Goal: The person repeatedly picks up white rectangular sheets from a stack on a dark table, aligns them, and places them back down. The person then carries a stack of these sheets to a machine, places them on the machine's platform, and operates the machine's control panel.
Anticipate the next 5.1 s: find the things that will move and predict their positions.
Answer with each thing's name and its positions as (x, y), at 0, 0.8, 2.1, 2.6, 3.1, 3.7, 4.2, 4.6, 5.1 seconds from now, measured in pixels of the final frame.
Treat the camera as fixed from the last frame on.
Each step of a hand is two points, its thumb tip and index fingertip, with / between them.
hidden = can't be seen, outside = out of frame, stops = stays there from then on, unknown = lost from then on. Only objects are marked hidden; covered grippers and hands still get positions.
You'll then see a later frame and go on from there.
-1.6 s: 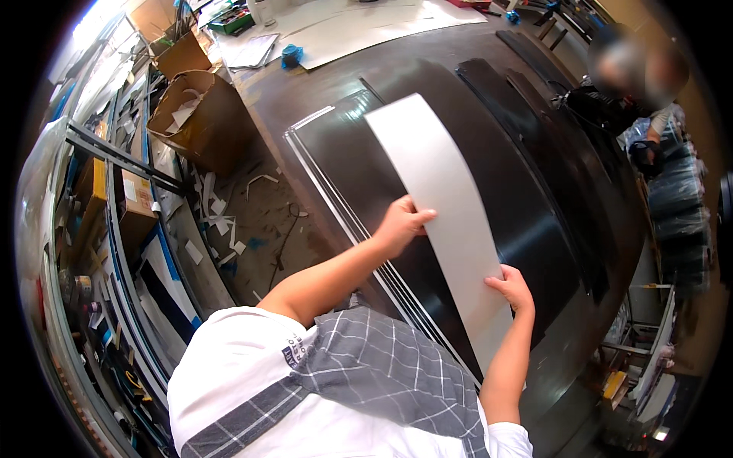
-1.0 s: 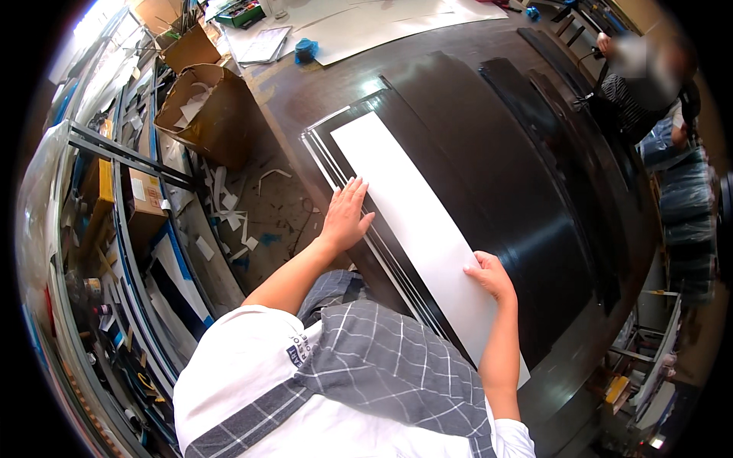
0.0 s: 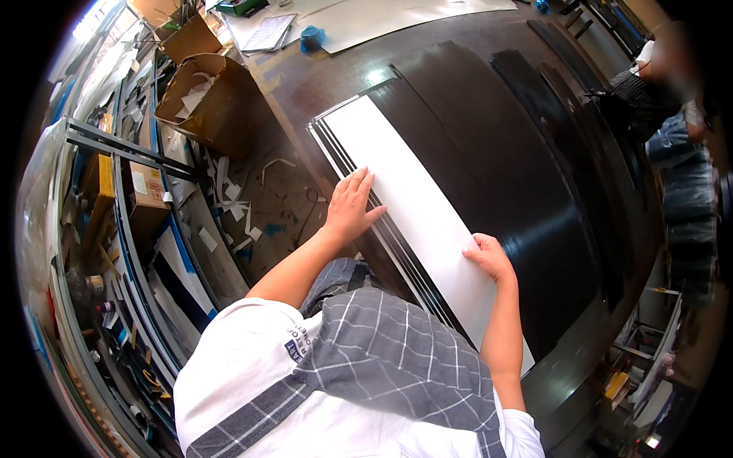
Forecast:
long white-backed strip: (421, 219) (415, 216) (410, 226) (424, 253) (430, 267) (436, 275) (428, 269) (417, 256) (417, 256)
left hand: (382, 207)/(370, 173) (365, 174)/(363, 163) (362, 171)/(362, 158) (424, 246)/(417, 231) (424, 243)/(414, 227) (440, 278)/(464, 267) (442, 289)/(467, 267) (413, 202)/(405, 163) (373, 131)/(350, 101)
right hand: (464, 251)/(465, 252) (464, 253)/(465, 252) (484, 292)/(490, 295) (496, 317)/(502, 317) (505, 332)/(510, 336) (499, 330)/(508, 336) (479, 314)/(509, 314) (507, 361)/(530, 364) (509, 363)/(529, 367)

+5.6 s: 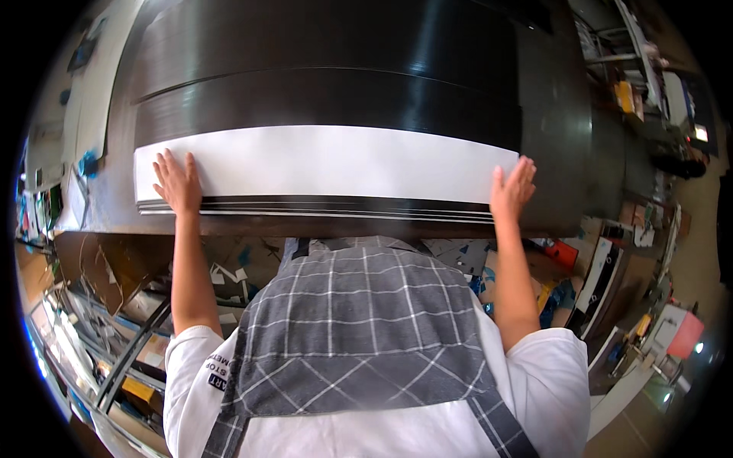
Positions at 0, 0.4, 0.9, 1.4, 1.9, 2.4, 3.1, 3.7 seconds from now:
left hand: (191, 156)/(166, 150) (359, 164)/(342, 130) (355, 163)/(332, 130) (431, 216)/(423, 167) (345, 162)/(304, 132) (216, 148)/(179, 141) (147, 165)/(126, 175) (266, 149)/(247, 136)
right hand: (498, 169)/(525, 158) (437, 162)/(452, 137) (381, 173)/(394, 135) (431, 158)/(434, 129) (432, 158)/(440, 132) (434, 158)/(443, 131) (485, 166)/(512, 158) (489, 57)/(494, 67)

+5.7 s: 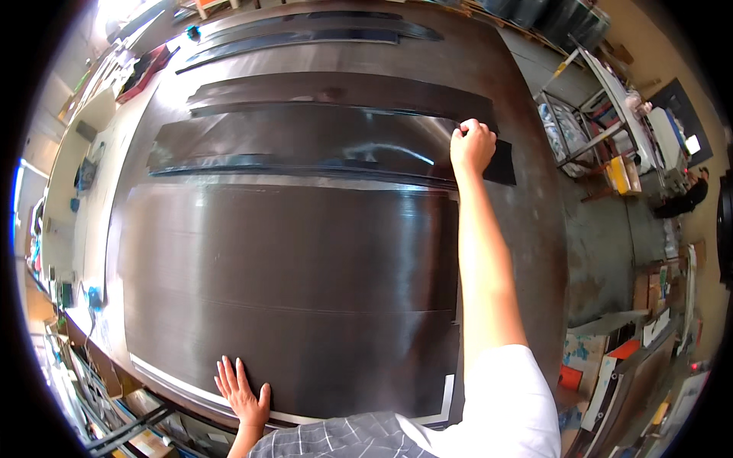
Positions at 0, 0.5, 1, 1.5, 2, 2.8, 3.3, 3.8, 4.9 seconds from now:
long white-backed strip: (326, 135) (286, 290) (307, 315) (240, 350) (229, 371) (198, 375) (194, 380) (187, 383) (211, 403)
left hand: (267, 386)/(237, 360) (231, 283)/(268, 265) (267, 312)/(269, 298) (193, 361)/(191, 347) (192, 370)/(172, 357) (192, 371)/(169, 357) (191, 370)/(168, 357) (185, 370)/(168, 358) (181, 367)/(167, 355)
right hand: (458, 133)/(465, 130) (409, 391)/(410, 380) (504, 391)/(538, 358) (348, 343)/(351, 318) (295, 357)/(303, 355) (258, 355)/(263, 353) (258, 355)/(263, 353) (258, 355)/(265, 353) (334, 370)/(354, 359)

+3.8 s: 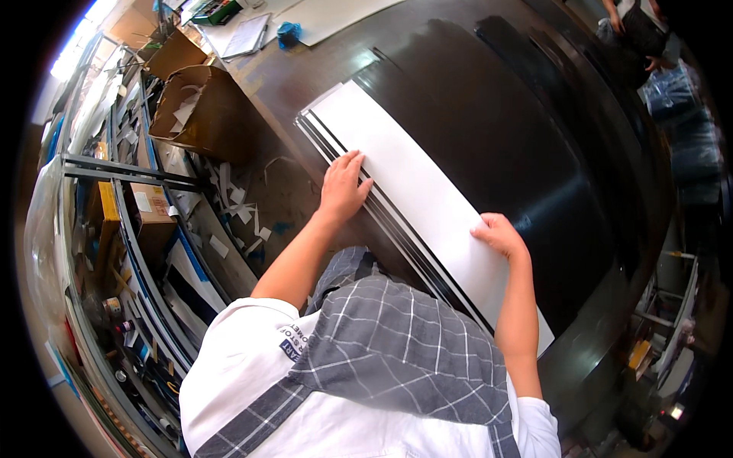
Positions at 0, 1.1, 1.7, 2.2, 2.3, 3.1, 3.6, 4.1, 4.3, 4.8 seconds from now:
long white-backed strip: (421, 200) (467, 241) (513, 300) stops
large glossy black sheet: hidden hidden (535, 192) (535, 192) (535, 192) (530, 180) (534, 225) (477, 216) stops
left hand: (368, 181)/(360, 156) (362, 176)/(358, 153) (421, 205)/(420, 166) (356, 130)/(330, 106) (361, 136)/(340, 110) (455, 212)/(456, 186) (433, 122)/(454, 127) (374, 202)/(353, 182) (436, 239)/(435, 203) (436, 250)/(435, 212)
right hand: (472, 232)/(473, 234) (505, 286)/(517, 289) (500, 298)/(530, 296) (519, 340)/(540, 344) (533, 337)/(547, 338) (592, 268)/(592, 272) (620, 340)/(619, 335) (545, 336)/(544, 345) (582, 295)/(584, 299) (618, 218)/(628, 229)

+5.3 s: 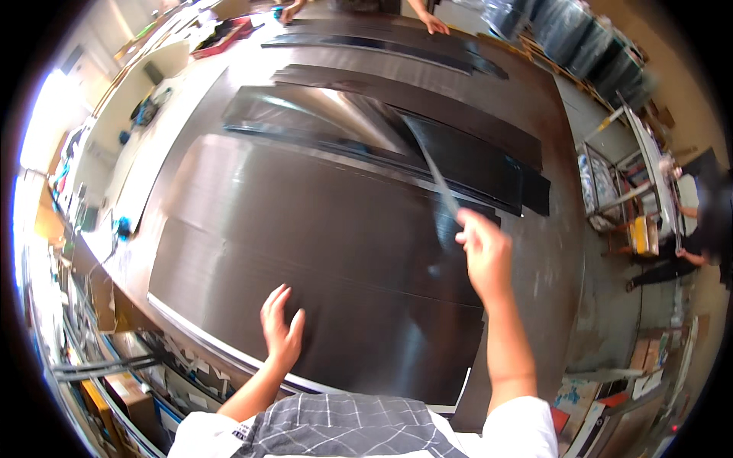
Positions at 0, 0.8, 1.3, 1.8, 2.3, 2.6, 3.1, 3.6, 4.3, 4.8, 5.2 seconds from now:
long white-backed strip: (384, 124) (373, 286) (295, 276) (300, 303) (288, 296) (291, 295) (295, 293) (299, 292) (319, 301) (318, 297) (326, 312)
left hand: (299, 314)/(287, 291) (304, 275)/(312, 262) (215, 315)/(218, 301) (216, 332)/(196, 315) (216, 333)/(188, 313) (216, 333)/(189, 313) (215, 333)/(193, 314) (211, 332)/(193, 313) (208, 330)/(192, 310) (208, 328)/(191, 310) (220, 324)/(208, 307)
right hand: (468, 224)/(465, 215) (519, 389)/(547, 365) (355, 324)/(361, 315) (324, 330)/(328, 328) (296, 323)/(299, 322) (295, 321)/(298, 320) (297, 320)/(300, 318) (294, 322)/(301, 320) (363, 345)/(375, 339) (356, 347)/(373, 335) (327, 355)/(353, 326)

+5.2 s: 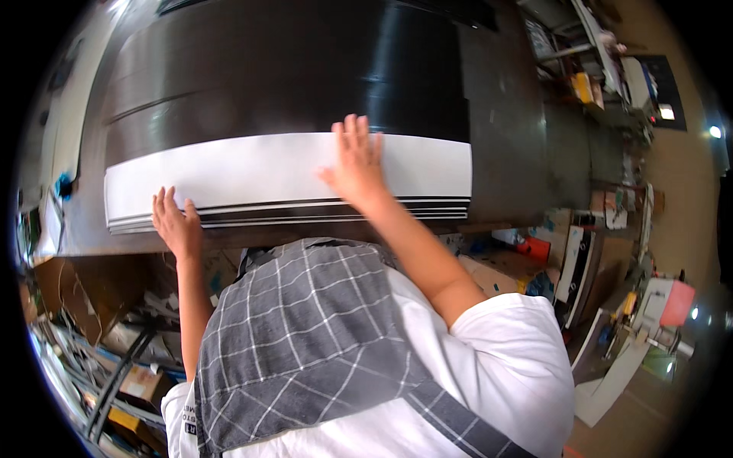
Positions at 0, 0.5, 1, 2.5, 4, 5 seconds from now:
large glossy black sheet: (292, 48) (292, 48) (292, 48) (293, 63) (303, 103) (303, 103)
left hand: (192, 198)/(173, 185) (196, 170)/(162, 162) (141, 171)/(114, 179) (261, 139)/(240, 119) (231, 182)/(194, 168) (263, 175)/(229, 154)
right hand: (322, 168)/(343, 126) (431, 163)/(460, 149) (448, 174)/(473, 161) (427, 41)/(434, 46) (467, 106)/(476, 109) (444, 10)/(454, 12)

